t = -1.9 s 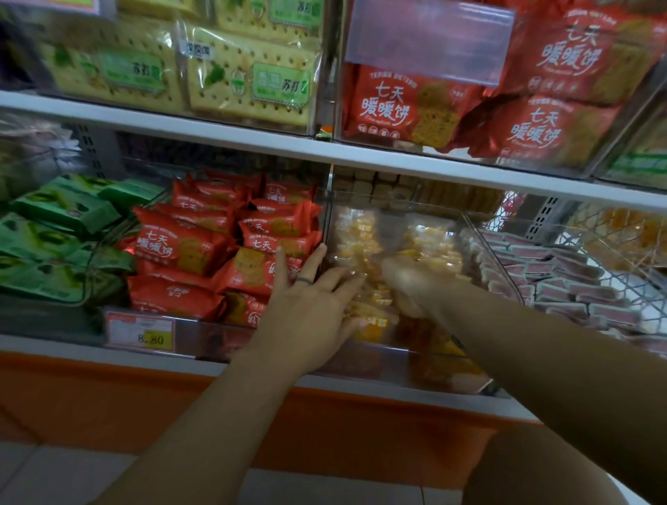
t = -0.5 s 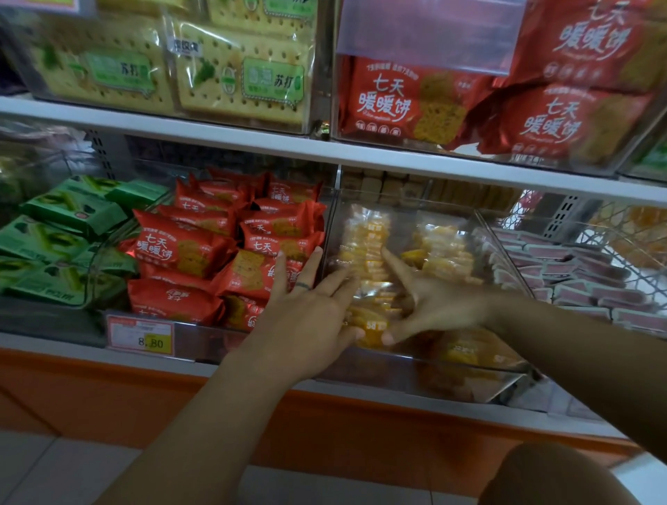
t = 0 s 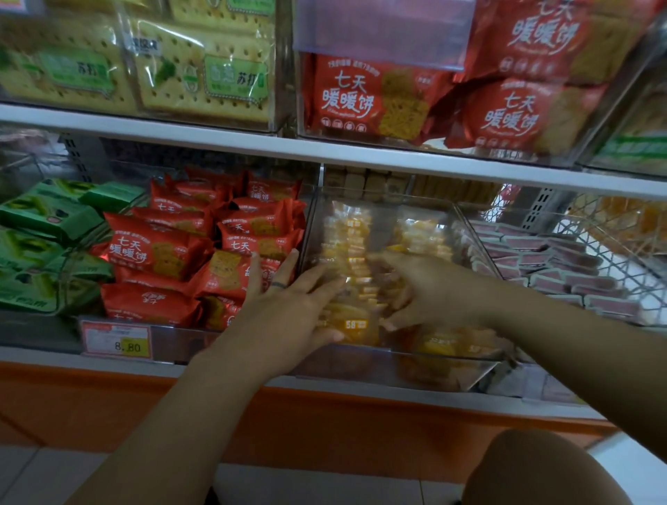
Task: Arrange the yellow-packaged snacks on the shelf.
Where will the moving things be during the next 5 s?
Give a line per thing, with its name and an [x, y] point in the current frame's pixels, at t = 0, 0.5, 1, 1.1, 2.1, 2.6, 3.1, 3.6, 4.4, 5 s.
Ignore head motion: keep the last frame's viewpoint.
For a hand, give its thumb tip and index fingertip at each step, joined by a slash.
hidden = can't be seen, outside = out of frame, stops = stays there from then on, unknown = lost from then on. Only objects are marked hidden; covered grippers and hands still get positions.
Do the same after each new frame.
row of yellow snack packets: [349, 277] [346, 276] [341, 279] [343, 276] [341, 276] [343, 276] [400, 299] stops
row of yellow snack packets: [425, 245] [425, 245] [425, 245] [425, 245] [425, 245] [425, 245] [477, 290] [506, 290] [526, 285] [511, 284]
left hand: [347, 324]/[350, 261] [330, 323]/[334, 302] [330, 319]/[340, 310] [330, 319]/[345, 300] [329, 320]/[323, 263] [329, 320]/[323, 263] [396, 287]/[406, 258] [405, 281]/[403, 279] [421, 275]/[420, 268] [409, 277]/[407, 274]
right hand: [383, 327]/[365, 253] [371, 313]/[370, 315] [353, 310]/[350, 314] [353, 310]/[358, 322] [351, 331]/[340, 295] [370, 263]/[356, 260] [462, 288]/[453, 280] [490, 359]/[451, 282] [488, 340]/[443, 287] [489, 357]/[445, 298]

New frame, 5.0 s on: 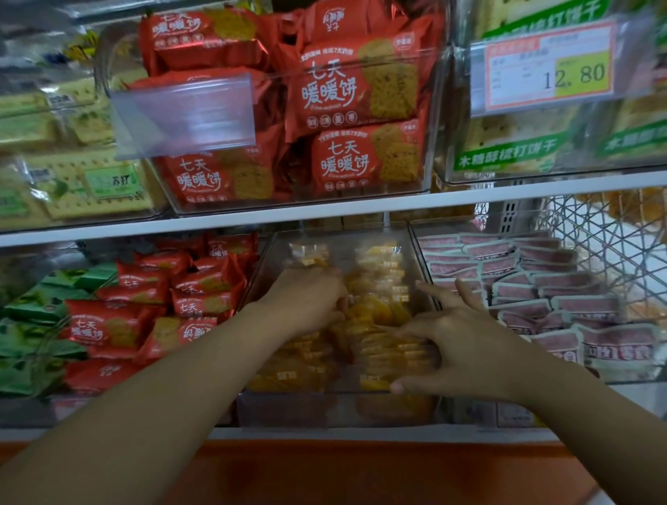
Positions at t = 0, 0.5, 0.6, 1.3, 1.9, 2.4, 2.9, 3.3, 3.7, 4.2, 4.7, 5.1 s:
left hand: [350, 310]/[351, 307] [370, 316]/[377, 311] [372, 306]/[378, 305] [383, 318]/[401, 298] [346, 297]/[346, 298] [386, 284]/[389, 291] [387, 280]/[377, 255] [374, 300]/[356, 282] [357, 288]/[351, 276] [342, 303]/[348, 302] [359, 297]/[368, 297] [367, 315]/[370, 289]
right hand: [396, 392]/[380, 328] [401, 394]/[381, 329] [403, 393]/[380, 329] [398, 359]/[389, 321] [390, 322]/[383, 309] [392, 327]/[384, 308] [397, 310]/[389, 291] [392, 378]/[371, 330] [391, 342]/[366, 308] [395, 356]/[368, 318] [397, 359]/[368, 321] [385, 371]/[366, 335]

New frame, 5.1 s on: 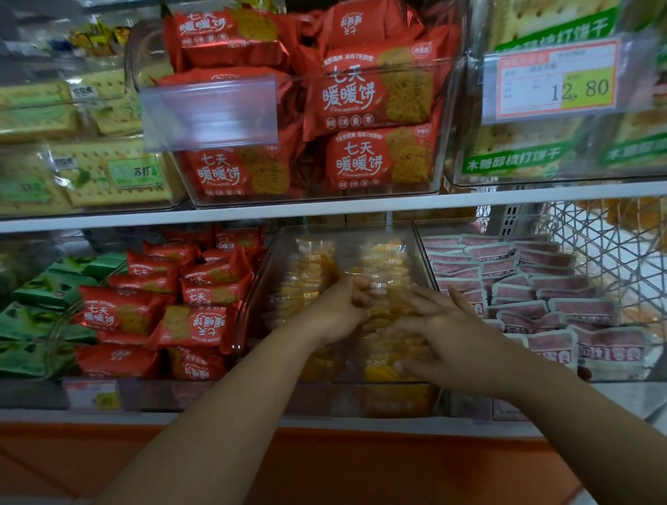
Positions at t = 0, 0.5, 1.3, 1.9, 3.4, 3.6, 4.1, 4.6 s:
left hand: [371, 310]/[374, 286] [368, 289]/[373, 280] [363, 290]/[368, 292] [337, 269]/[345, 252] [376, 279]/[368, 265] [386, 276]/[365, 270] [405, 273]/[360, 259] [405, 283]/[377, 262]
right hand: [388, 363]/[370, 329] [388, 365]/[371, 330] [391, 367]/[375, 330] [384, 357]/[374, 324] [401, 309]/[393, 286] [411, 293]/[416, 246] [410, 293]/[410, 251] [409, 295]/[409, 251]

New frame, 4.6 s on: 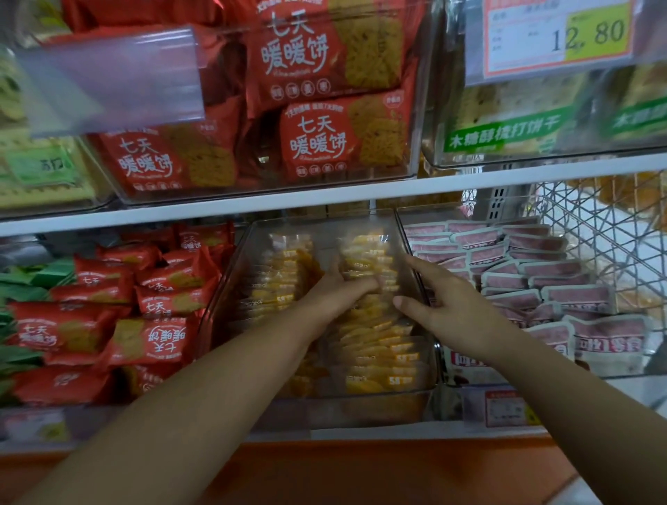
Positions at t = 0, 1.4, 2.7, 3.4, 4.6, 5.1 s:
left hand: [388, 278]/[357, 255] [382, 279]/[346, 260] [388, 236]/[348, 232] [394, 243]/[349, 224] [328, 343]/[334, 301] [354, 312]/[344, 277]
right hand: [391, 292]/[390, 243] [378, 236]/[374, 234] [398, 253]/[390, 232] [397, 252]/[385, 243] [384, 375]/[365, 321] [382, 372]/[361, 319]

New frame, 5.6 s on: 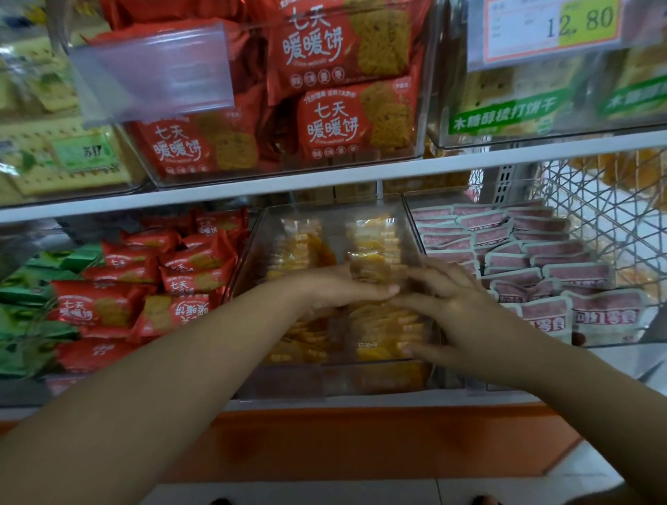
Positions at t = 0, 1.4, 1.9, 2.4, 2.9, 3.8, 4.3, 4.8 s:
left hand: [399, 289]/[382, 270] [379, 326]/[339, 243] [385, 334]/[336, 245] [394, 320]/[332, 233] [400, 315]/[348, 238] [344, 225]/[347, 230] [361, 241]/[369, 250] [399, 247]/[363, 245]
right hand: [397, 353]/[380, 297] [394, 308]/[370, 271] [388, 337]/[375, 264] [386, 339]/[376, 255] [384, 343]/[377, 256] [384, 345]/[376, 257] [385, 348]/[373, 262] [385, 347]/[373, 262]

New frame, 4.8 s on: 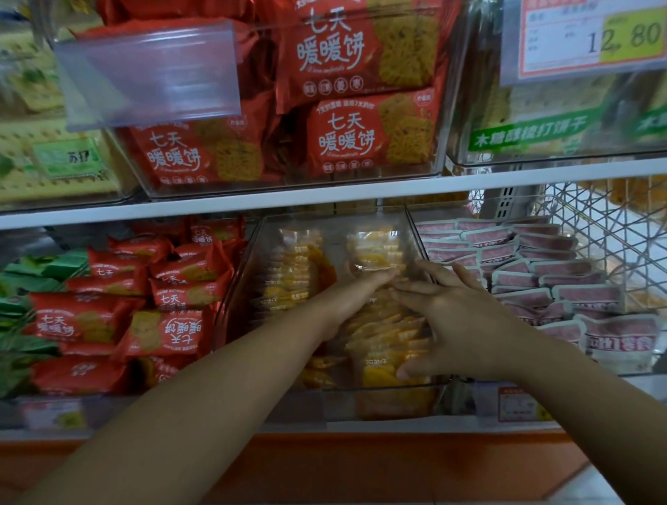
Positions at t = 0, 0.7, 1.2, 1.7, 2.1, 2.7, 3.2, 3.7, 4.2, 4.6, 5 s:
row of yellow snack packets: [290, 286] [290, 286] [290, 286] [290, 286] [290, 286] [272, 323] [258, 317] [263, 318] [254, 323] [249, 319] [260, 321]
row of yellow snack packets: [384, 312] [383, 313] [380, 311] [387, 315] [381, 311] [361, 317] [305, 278] stops
left hand: [405, 264]/[365, 259] [391, 246]/[382, 282] [365, 244]/[369, 272] [382, 249]/[379, 289] [370, 260]/[375, 291] [281, 301]/[296, 269] [242, 386]/[271, 359] [279, 372]/[288, 332] [277, 370]/[269, 297] [263, 376]/[267, 335] [264, 378]/[266, 343]
right hand: [391, 373]/[378, 280] [392, 379]/[380, 280] [392, 380]/[383, 283] [391, 379]/[383, 279] [385, 367]/[382, 302] [350, 361]/[344, 321] [307, 330]/[316, 327] [290, 324]/[304, 310] [291, 338]/[293, 336] [264, 345]/[265, 339] [301, 337]/[302, 330]

